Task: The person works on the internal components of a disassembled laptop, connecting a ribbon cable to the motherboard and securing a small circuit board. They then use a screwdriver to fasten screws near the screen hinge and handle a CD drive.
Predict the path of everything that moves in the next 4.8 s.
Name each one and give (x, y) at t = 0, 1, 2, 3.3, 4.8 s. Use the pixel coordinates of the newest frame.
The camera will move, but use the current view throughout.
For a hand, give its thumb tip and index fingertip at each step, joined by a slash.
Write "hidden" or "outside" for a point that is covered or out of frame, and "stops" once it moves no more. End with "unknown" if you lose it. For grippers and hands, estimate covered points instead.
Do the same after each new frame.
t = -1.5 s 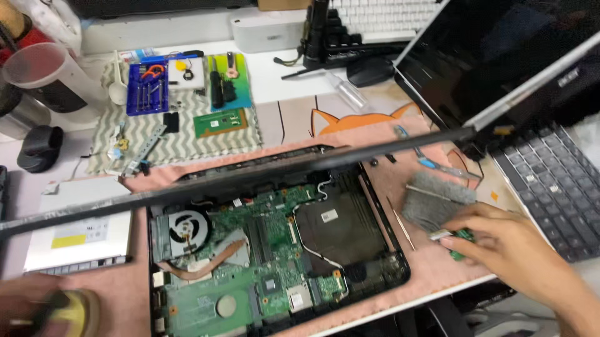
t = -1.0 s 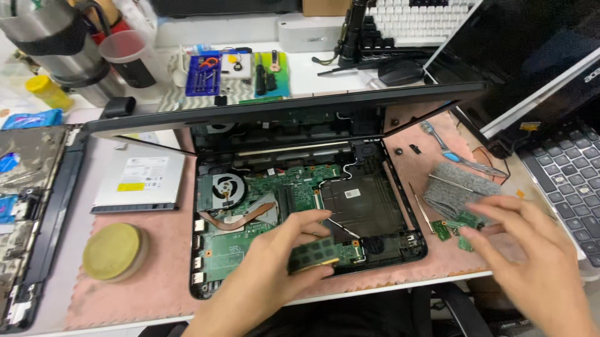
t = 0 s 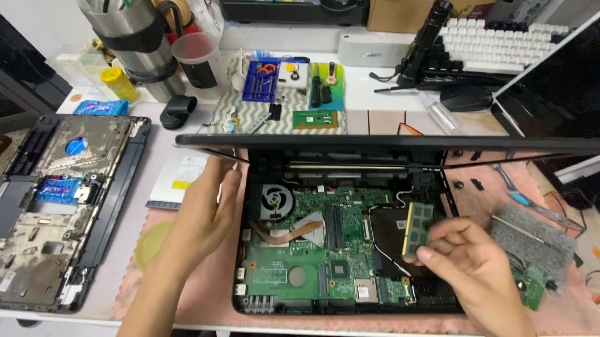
green RAM module: (418, 230) (401, 256) (349, 224) (344, 227) (343, 226)
small Wi-Fi card with white label: (504, 279) (504, 279) hidden hidden (471, 286)
disassembled black Dell laptop: (347, 211) (346, 197) stops
left hand: (234, 173)/(239, 167) (246, 147)/(239, 125) (341, 248)/(328, 193) (342, 237)/(332, 196) (376, 310)/(372, 282)
right hand: (426, 256)/(434, 240) (398, 292)/(407, 239) (368, 239)/(349, 228) (370, 241)/(347, 231) (482, 286)/(476, 261)

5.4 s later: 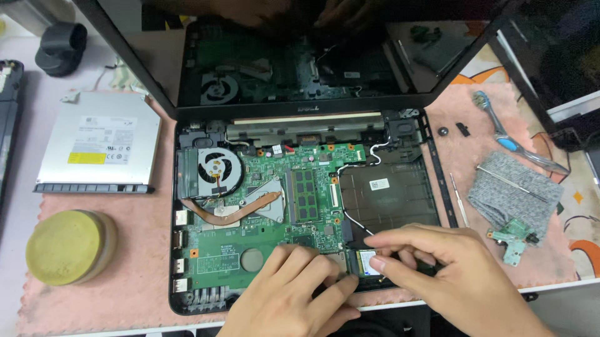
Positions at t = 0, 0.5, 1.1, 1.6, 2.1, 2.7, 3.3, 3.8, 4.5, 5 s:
left hand: (361, 303)/(351, 278) (359, 293)/(350, 273) (353, 291)/(346, 275) (351, 290)/(348, 273) (353, 286)/(355, 268) (364, 291)/(364, 266) (366, 295)/(366, 267) (365, 293)/(365, 266) (363, 290)/(365, 262) (362, 278)/(376, 262)
right hand: (376, 263)/(364, 247) (377, 259)/(373, 255) (378, 257)/(373, 251) (373, 260)/(378, 244) (370, 257)/(383, 255) (409, 269)/(398, 264) (415, 268)/(408, 260) (399, 273)/(387, 256) (390, 271)/(391, 266) (391, 276)/(397, 267)

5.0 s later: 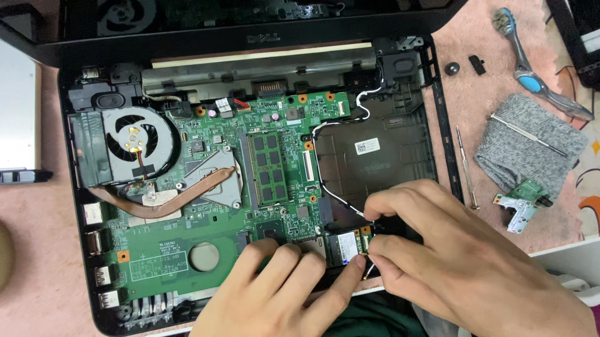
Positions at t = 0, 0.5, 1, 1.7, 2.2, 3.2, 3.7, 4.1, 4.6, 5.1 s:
left hand: (342, 277)/(361, 255) (341, 278)/(359, 256) (341, 273)/(362, 252) (336, 278)/(357, 255) (359, 296)/(358, 259) (360, 241)/(366, 234) (363, 264)/(359, 259) (362, 237)/(360, 234) (371, 232)/(367, 231) (358, 235)/(358, 236)
right hand: (378, 262)/(385, 252) (389, 264)/(384, 250) (405, 233)/(396, 215) (423, 247)/(405, 227) (416, 265)/(388, 226) (425, 251)/(405, 229) (428, 256)/(405, 228) (423, 260)/(401, 238) (392, 280)/(388, 240) (386, 276)/(370, 255)

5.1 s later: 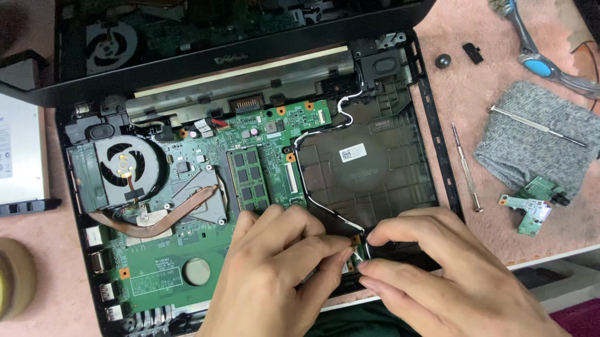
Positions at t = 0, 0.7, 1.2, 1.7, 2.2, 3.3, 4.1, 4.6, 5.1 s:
small Wi-Fi card with white label: (351, 262) (351, 262) (351, 262) (351, 262) (351, 262) (351, 262) (334, 257) stops
left hand: (345, 248)/(345, 249) (339, 253)/(339, 237) (334, 249)/(339, 247) (320, 249)/(332, 253) (314, 247)/(313, 272) (324, 252)/(326, 249) (334, 305)/(346, 259) (337, 291)/(347, 253) (339, 291)/(342, 252)
right hand: (381, 287)/(363, 266) (378, 270)/(363, 257) (356, 245)/(356, 252) (365, 244)/(356, 252) (366, 245)/(357, 251) (398, 255)/(391, 239) (386, 284)/(370, 267) (399, 289)/(373, 273) (391, 270)/(375, 263)

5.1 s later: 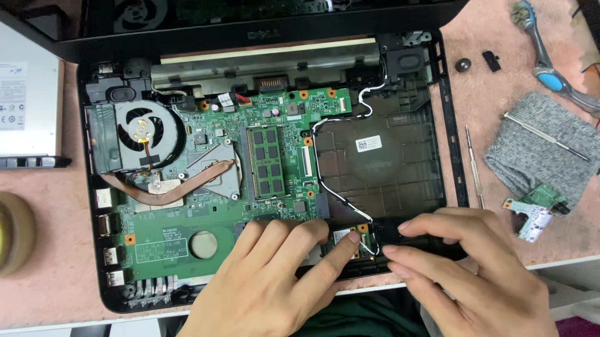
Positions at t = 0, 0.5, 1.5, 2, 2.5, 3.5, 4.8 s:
left hand: (347, 271)/(355, 232) (328, 275)/(348, 256) (331, 269)/(357, 250) (333, 267)/(358, 248) (335, 265)/(362, 245) (347, 279)/(374, 240) (366, 281)/(372, 254)
right hand: (400, 255)/(385, 247) (378, 254)/(374, 247) (403, 261)/(380, 237) (397, 260)/(375, 228) (411, 257)/(380, 246) (398, 257)/(383, 242) (426, 246)/(406, 230)

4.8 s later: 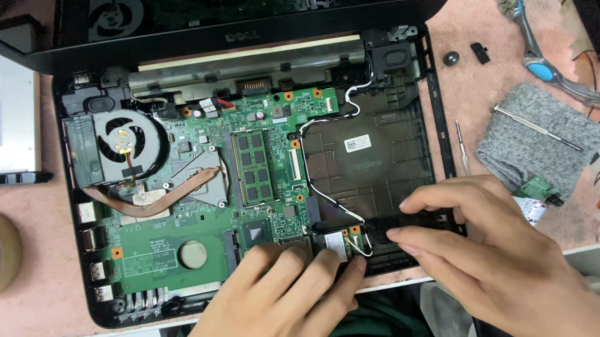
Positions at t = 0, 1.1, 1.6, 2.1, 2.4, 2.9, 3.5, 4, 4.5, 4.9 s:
left hand: (355, 287)/(360, 259) (352, 275)/(353, 268) (353, 296)/(332, 271) (335, 289)/(334, 275) (350, 310)/(337, 267) (350, 312)/(335, 270) (347, 300)/(335, 273) (332, 294)/(341, 262) (336, 288)/(340, 261) (325, 291)/(339, 261)
right hand: (416, 248)/(394, 233) (402, 250)/(376, 236) (375, 264)/(359, 254) (361, 257)/(360, 252) (362, 259)/(365, 254) (365, 256)/(365, 250) (370, 261)/(360, 247) (369, 258)/(358, 246) (360, 257)/(352, 246) (370, 254)/(362, 246)

